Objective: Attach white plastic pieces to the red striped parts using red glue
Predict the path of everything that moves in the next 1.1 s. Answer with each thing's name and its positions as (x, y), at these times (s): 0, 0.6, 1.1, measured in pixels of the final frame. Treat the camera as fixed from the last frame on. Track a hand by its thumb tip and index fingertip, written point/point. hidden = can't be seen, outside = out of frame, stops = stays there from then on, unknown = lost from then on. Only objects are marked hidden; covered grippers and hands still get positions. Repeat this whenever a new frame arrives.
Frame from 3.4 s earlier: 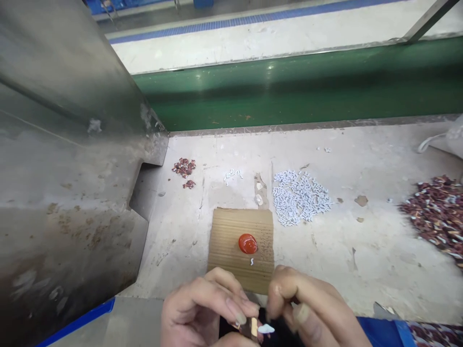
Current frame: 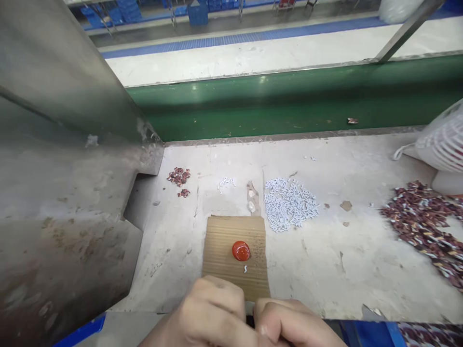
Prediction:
left hand: outside (256, 336)/(263, 321) (200, 275)/(215, 273)

